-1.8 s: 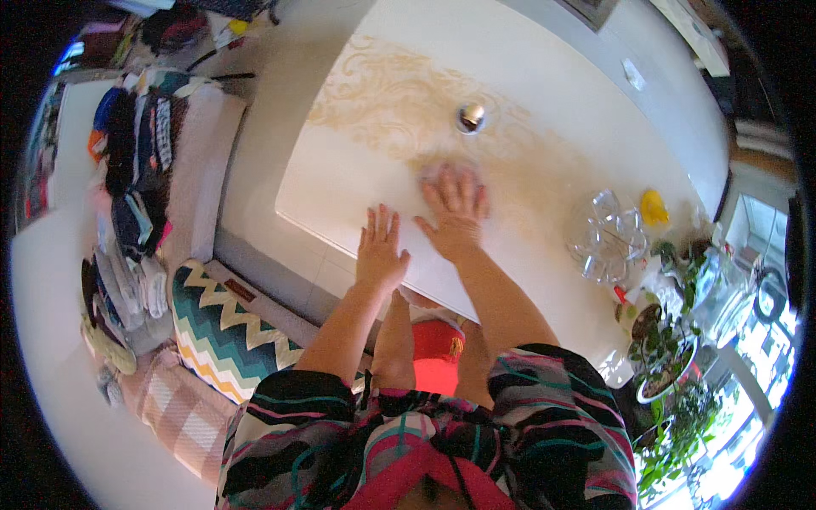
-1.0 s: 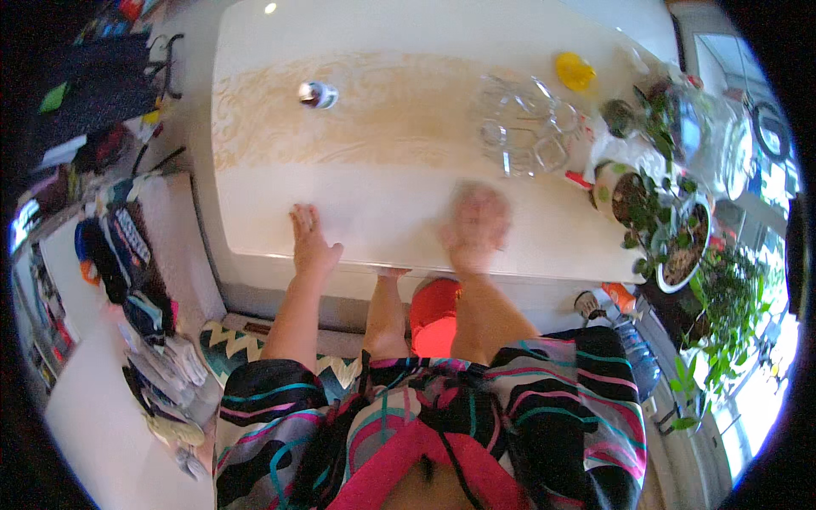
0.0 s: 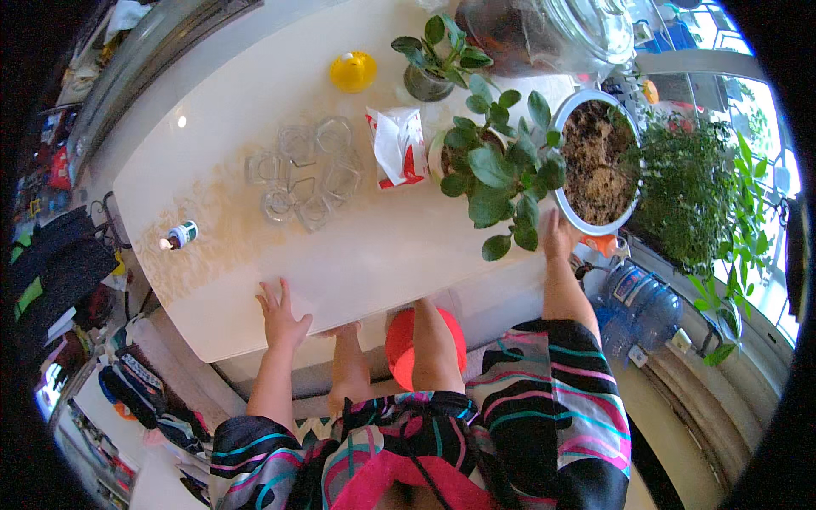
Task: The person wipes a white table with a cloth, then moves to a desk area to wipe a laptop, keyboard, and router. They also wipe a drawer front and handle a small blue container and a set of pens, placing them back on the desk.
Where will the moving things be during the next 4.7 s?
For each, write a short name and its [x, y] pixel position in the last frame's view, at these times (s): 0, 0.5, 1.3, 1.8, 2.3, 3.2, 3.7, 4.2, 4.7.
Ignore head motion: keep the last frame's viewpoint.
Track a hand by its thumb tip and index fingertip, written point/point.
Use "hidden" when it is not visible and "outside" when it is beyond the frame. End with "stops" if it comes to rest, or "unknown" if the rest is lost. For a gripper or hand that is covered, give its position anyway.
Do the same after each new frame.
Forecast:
pinkish-brown cleaning cloth: [556, 229] [503, 258] outside [232, 488] [163, 461] [101, 426] [48, 370] hidden hidden
left hand: [307, 319]/[281, 277] [309, 319]/[288, 280] outside/[182, 498] [216, 489]/[221, 479] [193, 483]/[180, 477] [91, 413]/[95, 401] unknown
right hand: [551, 212]/[564, 208] [486, 261]/[508, 241] outside [232, 495]/[221, 467] [165, 473]/[154, 449] [119, 448]/[99, 437] [57, 383]/[61, 363] unknown

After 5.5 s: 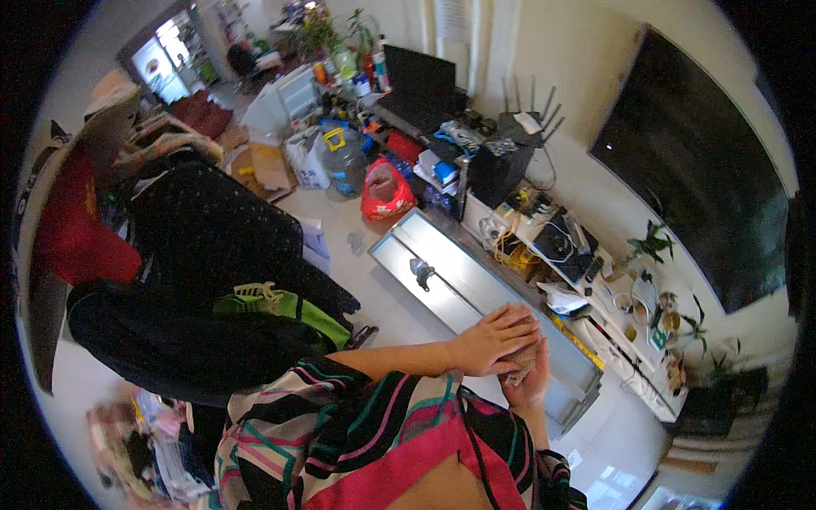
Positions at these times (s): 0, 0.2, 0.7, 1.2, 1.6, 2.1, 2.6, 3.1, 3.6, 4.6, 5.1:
pinkish-brown cleaning cloth: [518, 356] [502, 314] [460, 223] [440, 181] [444, 187] [457, 204] [465, 223] [464, 227] [446, 212] [417, 242] [430, 263]
dark navy hooded jacket: [185, 347] [185, 347] [185, 347] [185, 347] [185, 347] [185, 347] [185, 347] [185, 347] [185, 347] [185, 347] [364, 304]
left hand: [515, 369]/[537, 337] [501, 323]/[518, 289] [457, 209]/[466, 196] [405, 160]/[409, 150] [347, 229]/[346, 233] [338, 274]/[335, 282] [367, 259]/[364, 268] [359, 278]/[356, 287] [362, 313]/[361, 323] [380, 342]/[381, 353] [379, 328]/[379, 337]
right hand: [546, 340]/[528, 319] [527, 295]/[507, 278] [484, 207]/[467, 206] [468, 170]/[447, 173] [469, 180]/[454, 180] [480, 197]/[469, 199] [489, 214]/[477, 219] [487, 216]/[475, 220] [463, 194]/[453, 204] [425, 219]/[424, 232] [432, 245]/[436, 258]

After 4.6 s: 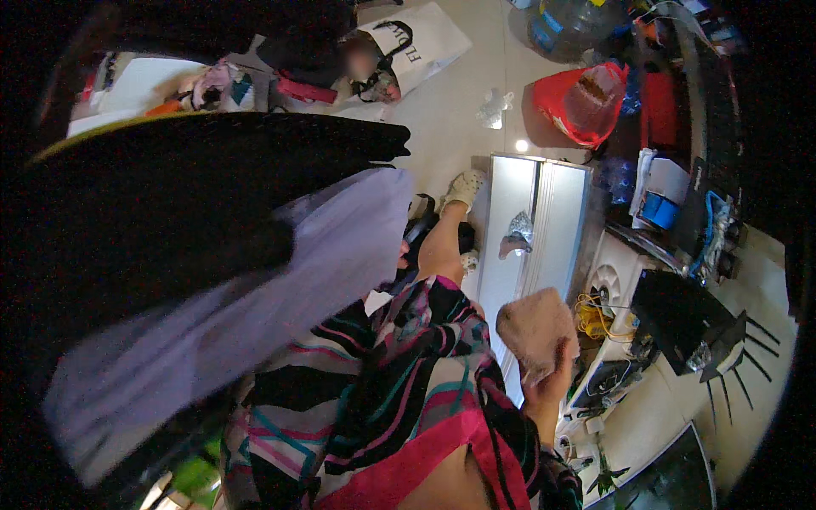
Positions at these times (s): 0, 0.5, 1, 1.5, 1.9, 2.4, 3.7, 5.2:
pinkish-brown cleaning cloth: [535, 331] [526, 307] [527, 299] [524, 296] [521, 287] [535, 299] hidden [310, 495]
dark navy hooded jacket: [425, 238] [429, 214] [424, 211] [427, 207] [418, 219] [401, 243] [337, 452] [263, 425]
left hand: [393, 319]/[386, 320] [415, 266]/[407, 270] [416, 257]/[408, 261] [419, 250]/[410, 253] [410, 261]/[400, 264] [391, 273]/[380, 273] [327, 483]/[323, 463] [229, 468]/[213, 453]
right hand: [573, 342]/[557, 321] [550, 305]/[538, 302] [550, 295]/[538, 295] [545, 292]/[534, 293] [545, 286]/[532, 286] [557, 292]/[540, 295] [375, 479]/[346, 463] [294, 484]/[261, 466]

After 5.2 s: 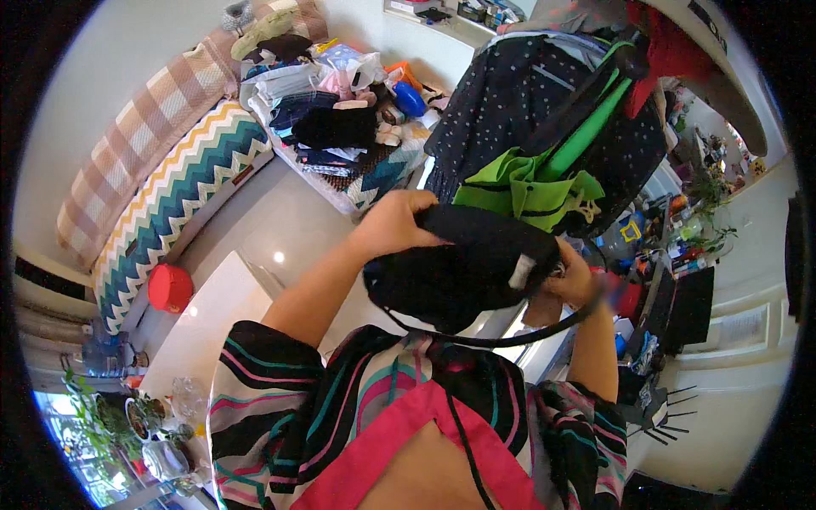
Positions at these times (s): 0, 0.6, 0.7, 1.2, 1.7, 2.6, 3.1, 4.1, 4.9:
pinkish-brown cleaning cloth: [543, 307] [463, 308] [463, 316] [580, 314] [547, 303] [499, 287] [381, 297] [350, 295] [313, 362]
dark navy hooded jacket: [459, 265] [443, 261] [434, 264] [497, 299] [593, 154] [559, 181] stops
left hand: [444, 248]/[438, 222] [463, 244]/[451, 239] [469, 263]/[458, 252] [492, 254]/[494, 229] [629, 16]/[626, 10] [490, 308]/[487, 239] [373, 280]/[372, 260] [309, 310]/[306, 296] [303, 363]/[303, 360]
right hand: [530, 295]/[529, 259] [449, 317]/[472, 280] [452, 298]/[475, 275] [542, 289]/[557, 280] [684, 93]/[679, 68] [506, 264]/[505, 253] [415, 284]/[410, 252] [351, 290]/[346, 294] [341, 307]/[341, 309]

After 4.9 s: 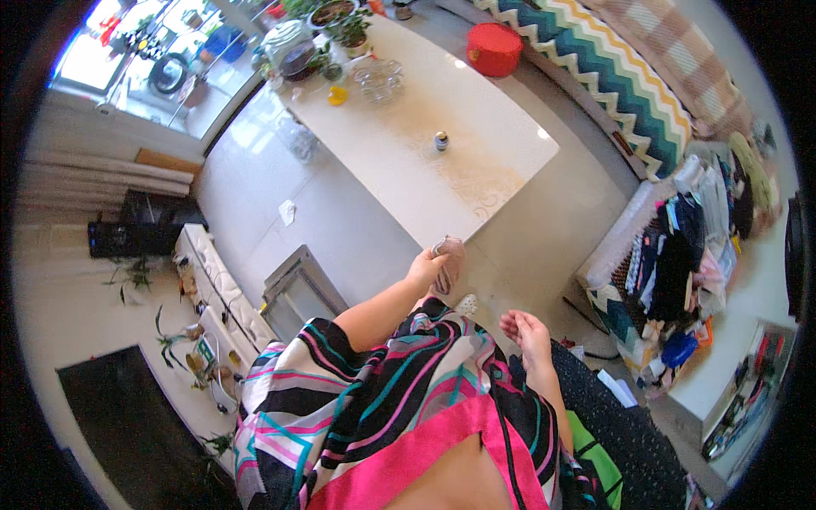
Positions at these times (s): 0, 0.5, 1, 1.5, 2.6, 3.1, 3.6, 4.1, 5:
pinkish-brown cleaning cloth: [447, 265] [438, 222] [486, 290] [519, 395] outside outside outside outside outside
left hand: [446, 254]/[448, 251] [439, 216]/[443, 214] [475, 323]/[492, 312] [518, 367]/[530, 379] outside outside outside outside outside
right hand: [515, 319]/[510, 314] [512, 316]/[510, 314] [509, 290]/[495, 286] [530, 402]/[532, 382] outside outside outside outside outside

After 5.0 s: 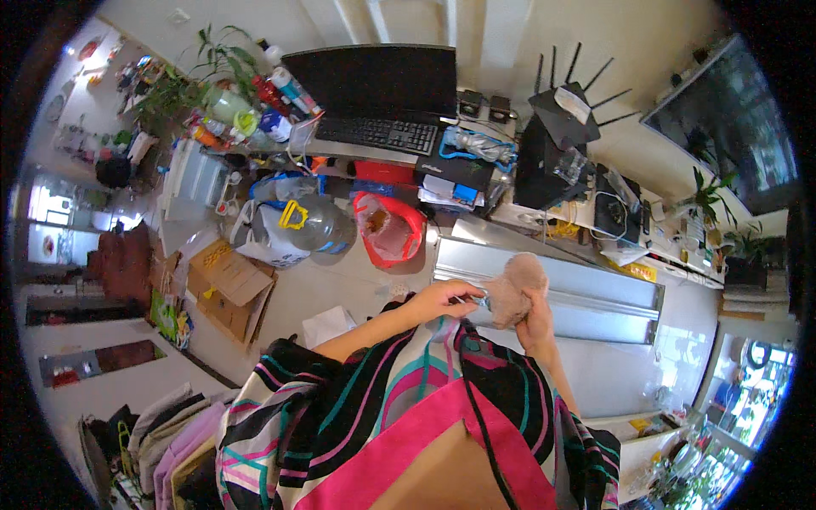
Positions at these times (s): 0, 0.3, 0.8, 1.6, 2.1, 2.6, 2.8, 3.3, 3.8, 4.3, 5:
pinkish-brown cleaning cloth: [515, 288] [488, 278] [381, 238] [365, 179] [461, 57] [315, 64] [304, 64] [431, 56] [330, 60] [370, 56] [448, 159]
left hand: [472, 310]/[482, 296] [449, 302]/[462, 295] [315, 217]/[323, 210] [309, 188]/[315, 181] [294, 75]/[287, 66] [303, 78]/[304, 67] [300, 78]/[306, 70] [308, 69]/[309, 62] [293, 68]/[298, 63] [297, 60]/[303, 58] [307, 106]/[315, 108]
right hand: [527, 289]/[520, 276] [500, 275]/[496, 264] [387, 227]/[389, 220] [370, 170]/[374, 164] [452, 63]/[463, 48] [303, 79]/[303, 57] [297, 77]/[291, 58] [426, 72]/[423, 45] [321, 72]/[319, 52] [367, 70]/[359, 49] [452, 152]/[455, 155]

